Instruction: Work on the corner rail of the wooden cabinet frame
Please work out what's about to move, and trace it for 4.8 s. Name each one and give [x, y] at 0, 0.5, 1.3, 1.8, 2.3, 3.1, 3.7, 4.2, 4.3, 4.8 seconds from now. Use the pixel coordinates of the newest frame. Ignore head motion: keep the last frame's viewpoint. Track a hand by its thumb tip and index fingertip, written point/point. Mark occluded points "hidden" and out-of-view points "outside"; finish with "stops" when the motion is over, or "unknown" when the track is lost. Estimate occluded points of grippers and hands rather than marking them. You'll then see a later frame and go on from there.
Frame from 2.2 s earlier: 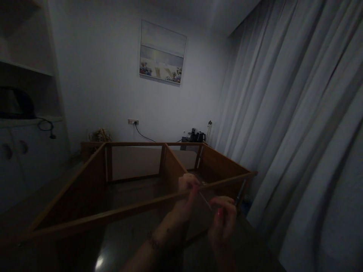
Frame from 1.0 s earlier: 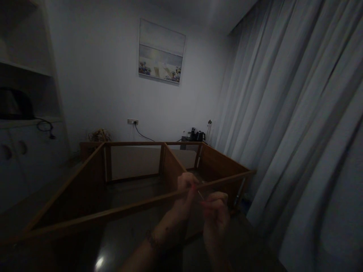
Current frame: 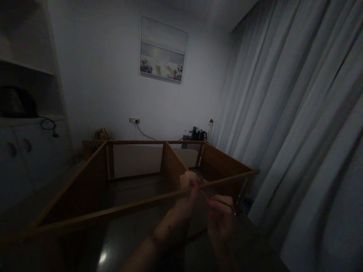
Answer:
right hand: [211, 212]/[207, 204] [212, 203]/[210, 214] [218, 202]/[207, 215] [214, 197]/[205, 218] [219, 203]/[216, 205] [213, 202]/[209, 217] [214, 212]/[205, 203] [210, 215]/[203, 207] [209, 214]/[203, 208] [210, 209]/[203, 208]

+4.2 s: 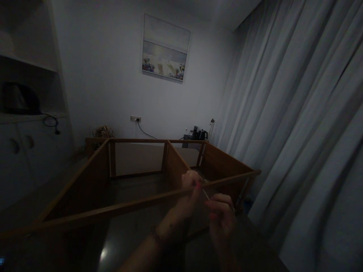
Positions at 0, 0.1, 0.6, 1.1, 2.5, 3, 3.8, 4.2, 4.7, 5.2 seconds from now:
right hand: [213, 214]/[205, 206] [212, 213]/[206, 207] [213, 208]/[206, 208] [211, 207]/[206, 205] [214, 203]/[213, 203] [215, 201]/[211, 214] [217, 198]/[211, 205] [217, 203]/[215, 200] [216, 204]/[214, 212] [215, 207]/[211, 216]

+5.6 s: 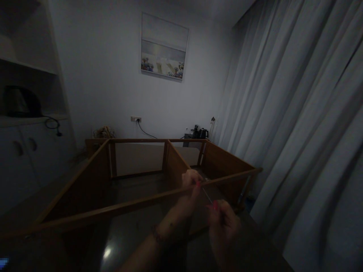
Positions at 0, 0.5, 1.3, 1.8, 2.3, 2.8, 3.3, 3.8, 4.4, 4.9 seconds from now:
right hand: [214, 201]/[212, 219] [215, 203]/[210, 218] [216, 209]/[206, 199] [212, 212]/[203, 201] [209, 210]/[203, 203] [211, 211]/[202, 199] [210, 206]/[204, 201] [219, 199]/[210, 205] [221, 196]/[215, 195] [217, 201]/[217, 217]

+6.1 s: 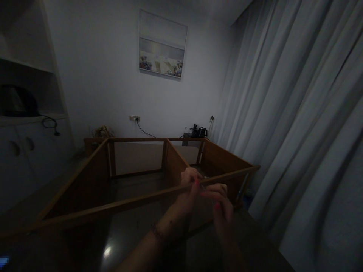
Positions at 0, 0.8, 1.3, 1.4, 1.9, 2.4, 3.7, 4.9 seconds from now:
right hand: [214, 203]/[199, 196] [207, 210]/[200, 196] [207, 201]/[201, 197] [209, 200]/[202, 198] [212, 202]/[204, 196] [216, 196]/[206, 197] [214, 200]/[209, 195] [214, 204]/[208, 212]

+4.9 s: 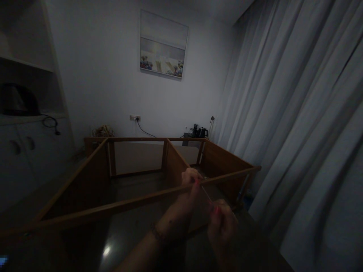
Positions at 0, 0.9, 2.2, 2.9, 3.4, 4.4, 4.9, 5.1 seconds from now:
right hand: [214, 205]/[208, 213] [222, 205]/[214, 213] [216, 202]/[208, 206] [214, 203]/[208, 216] [214, 199]/[206, 204] [214, 208]/[203, 203] [207, 209]/[206, 208] [210, 207]/[206, 208]

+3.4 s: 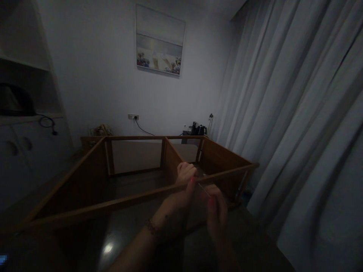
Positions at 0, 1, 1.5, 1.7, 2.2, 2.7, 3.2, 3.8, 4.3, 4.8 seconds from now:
right hand: [211, 195]/[203, 200] [211, 203]/[200, 199] [204, 205]/[203, 204] [206, 203]/[204, 204] [203, 197]/[199, 202] [204, 191]/[200, 185] [208, 195]/[198, 192] [211, 199]/[200, 195] [209, 197]/[207, 198] [211, 196]/[204, 204]

